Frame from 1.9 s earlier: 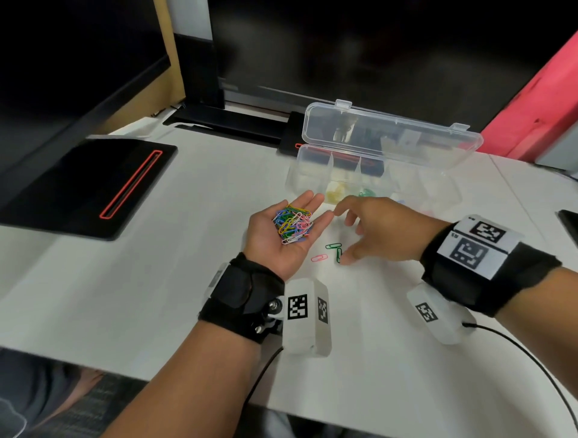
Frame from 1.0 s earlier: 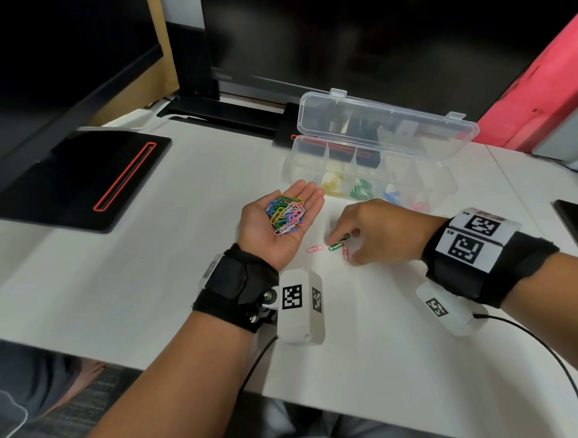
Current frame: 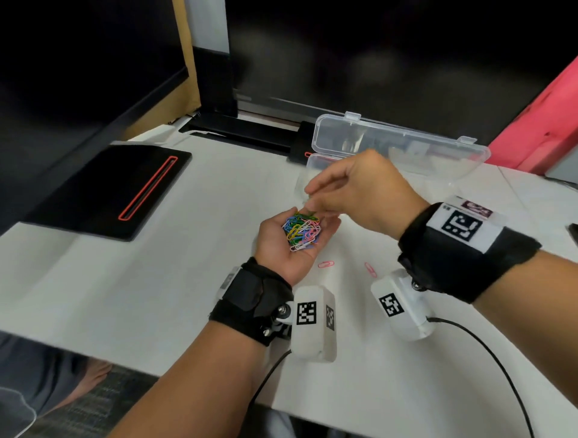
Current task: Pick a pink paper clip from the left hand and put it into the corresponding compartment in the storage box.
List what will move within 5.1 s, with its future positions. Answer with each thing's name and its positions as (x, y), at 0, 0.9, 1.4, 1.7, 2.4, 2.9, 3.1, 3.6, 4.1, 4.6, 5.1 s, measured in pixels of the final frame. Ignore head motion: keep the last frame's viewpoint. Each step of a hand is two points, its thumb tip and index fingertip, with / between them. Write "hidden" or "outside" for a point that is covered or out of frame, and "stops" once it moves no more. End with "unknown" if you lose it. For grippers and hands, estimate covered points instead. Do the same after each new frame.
pile of colored paper clips: (302, 231) (295, 227) (291, 223) (292, 226) (295, 226) (314, 222) (312, 224) (311, 224) stops
left hand: (301, 210)/(321, 206) (295, 206)/(319, 199) (289, 202)/(313, 194) (291, 203)/(314, 195) (296, 205)/(321, 198) (313, 200)/(338, 190) (312, 204)/(337, 196) (309, 205)/(333, 195) (310, 201)/(335, 196) (307, 201)/(332, 194) (306, 202)/(330, 194)
right hand: (307, 204)/(307, 195) (362, 276)/(358, 266) (322, 262)/(319, 258) (330, 268)/(330, 270) (365, 258)/(352, 268) (357, 202)/(349, 207) (338, 227)/(319, 216) (326, 219)/(325, 218) (382, 197)/(365, 193) (343, 201)/(331, 215) (322, 236)/(311, 227)

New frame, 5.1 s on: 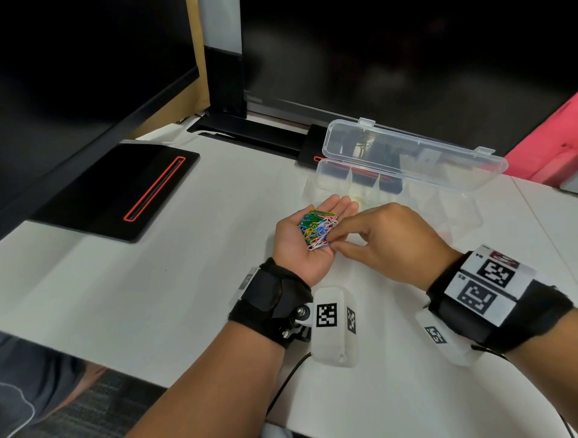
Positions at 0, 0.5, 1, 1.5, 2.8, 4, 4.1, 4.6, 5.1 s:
right hand: (331, 245)/(320, 236) (336, 227)/(336, 226) (401, 186)/(410, 198) (343, 200)/(347, 220) (331, 218)/(333, 222) (336, 239)/(319, 227) (329, 239)/(316, 226) (332, 201)/(328, 207) (316, 226)/(312, 219)

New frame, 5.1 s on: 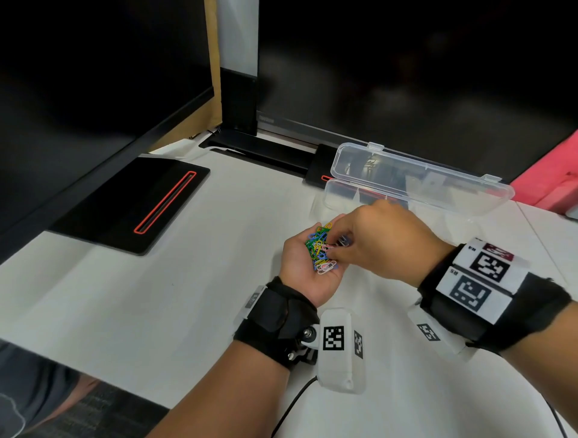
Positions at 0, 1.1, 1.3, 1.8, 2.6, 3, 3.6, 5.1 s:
left hand: (324, 230)/(341, 230) (324, 227)/(349, 218) (323, 226)/(349, 218) (319, 226)/(344, 216) (323, 226)/(346, 218) (324, 227)/(341, 216) (321, 227)/(342, 215) (324, 218)/(345, 210)
right hand: (324, 246)/(320, 239) (348, 216)/(347, 220) (385, 205)/(393, 210) (338, 212)/(365, 227) (330, 249)/(324, 248) (328, 229)/(326, 219) (322, 259)/(319, 258) (346, 216)/(345, 224)

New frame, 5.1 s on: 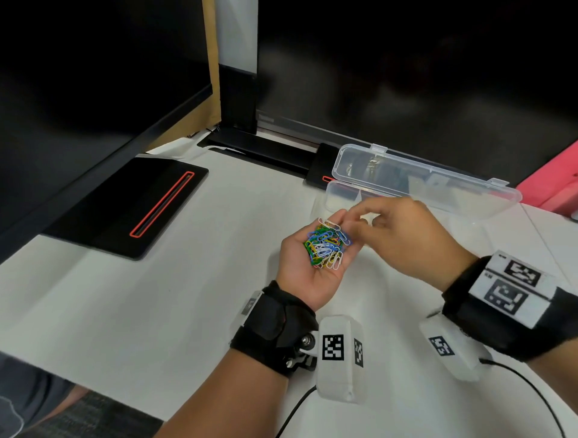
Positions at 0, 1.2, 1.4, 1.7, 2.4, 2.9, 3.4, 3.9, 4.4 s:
pile of colored paper clips: (326, 245) (320, 255) (321, 256) (322, 256) (323, 254) (314, 253) (319, 258) (342, 264) (339, 259)
pink paper clip: hidden hidden hidden hidden (367, 218) (363, 313) hidden hidden hidden
left hand: (325, 222)/(347, 213) (322, 227)/(346, 226) (321, 227)/(348, 221) (322, 228)/(356, 221) (322, 224)/(348, 217) (315, 225)/(340, 217) (321, 232)/(347, 225) (344, 238)/(371, 231) (342, 233)/(368, 227)
right hand: (348, 221)/(347, 230) (327, 242)/(318, 242) (329, 242)/(323, 244) (330, 240)/(330, 244) (379, 204)/(383, 221) (363, 302)/(367, 295) (381, 301)/(396, 316) (511, 221)/(517, 213) (492, 213)/(485, 205)

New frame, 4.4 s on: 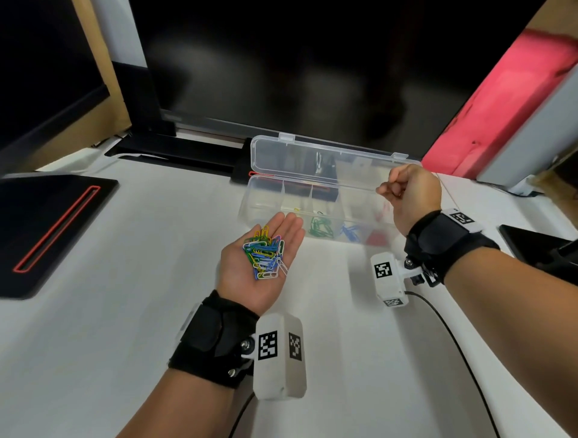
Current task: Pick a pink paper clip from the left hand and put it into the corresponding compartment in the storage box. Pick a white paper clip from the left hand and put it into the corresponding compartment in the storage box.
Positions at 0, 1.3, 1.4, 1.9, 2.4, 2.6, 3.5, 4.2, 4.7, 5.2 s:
pile of colored paper clips: (265, 255) (251, 248) (251, 248) (256, 251) (257, 252) (257, 252) (254, 249) stops
white paper clip: hidden hidden hidden hidden (269, 232) (275, 212) hidden hidden hidden hidden
white paper clip: hidden hidden hidden hidden hidden hidden (260, 269) (259, 268) (258, 241) (305, 197)
left hand: (265, 227)/(288, 217) (243, 223)/(264, 207) (244, 222)/(265, 207) (247, 226)/(269, 209) (251, 222)/(274, 208) (252, 222)/(275, 208) (248, 224)/(272, 207) (251, 227)/(273, 211) (249, 226)/(269, 210) (249, 223)/(269, 208)
right hand: (401, 186)/(392, 180) (306, 235)/(297, 234) (314, 228)/(304, 226) (266, 241)/(262, 236) (269, 224)/(272, 227) (274, 206)/(280, 222) (270, 274)/(253, 269) (259, 268)/(247, 260) (263, 239)/(259, 241) (298, 194)/(307, 201)

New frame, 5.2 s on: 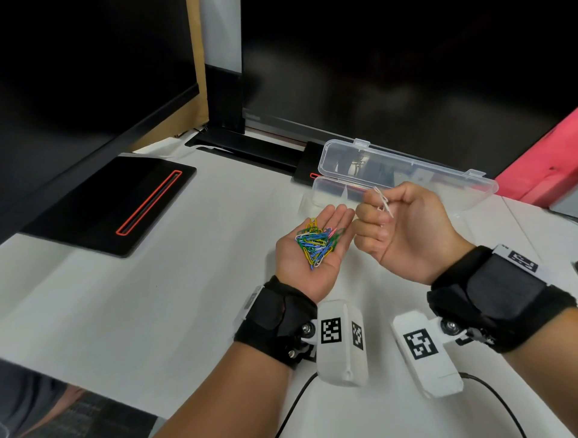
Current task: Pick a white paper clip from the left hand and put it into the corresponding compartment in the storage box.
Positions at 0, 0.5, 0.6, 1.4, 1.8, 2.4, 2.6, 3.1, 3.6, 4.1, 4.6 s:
white paper clip: (383, 200) (390, 218) hidden hidden hidden hidden hidden hidden hidden hidden hidden
white paper clip: hidden hidden hidden (304, 241) (306, 231) (400, 216) hidden hidden hidden hidden hidden
white paper clip: hidden hidden hidden hidden hidden hidden hidden hidden (316, 234) (326, 227) (335, 214)
right hand: (376, 197)/(384, 205) (377, 187)/(385, 202) (364, 171)/(384, 204) (302, 232)/(297, 229) (307, 224)/(306, 229) (382, 196)/(399, 216) (366, 196)/(370, 215) (318, 253)/(311, 253) (323, 239)/(315, 231) (331, 230)/(329, 229) (342, 208)/(337, 211)

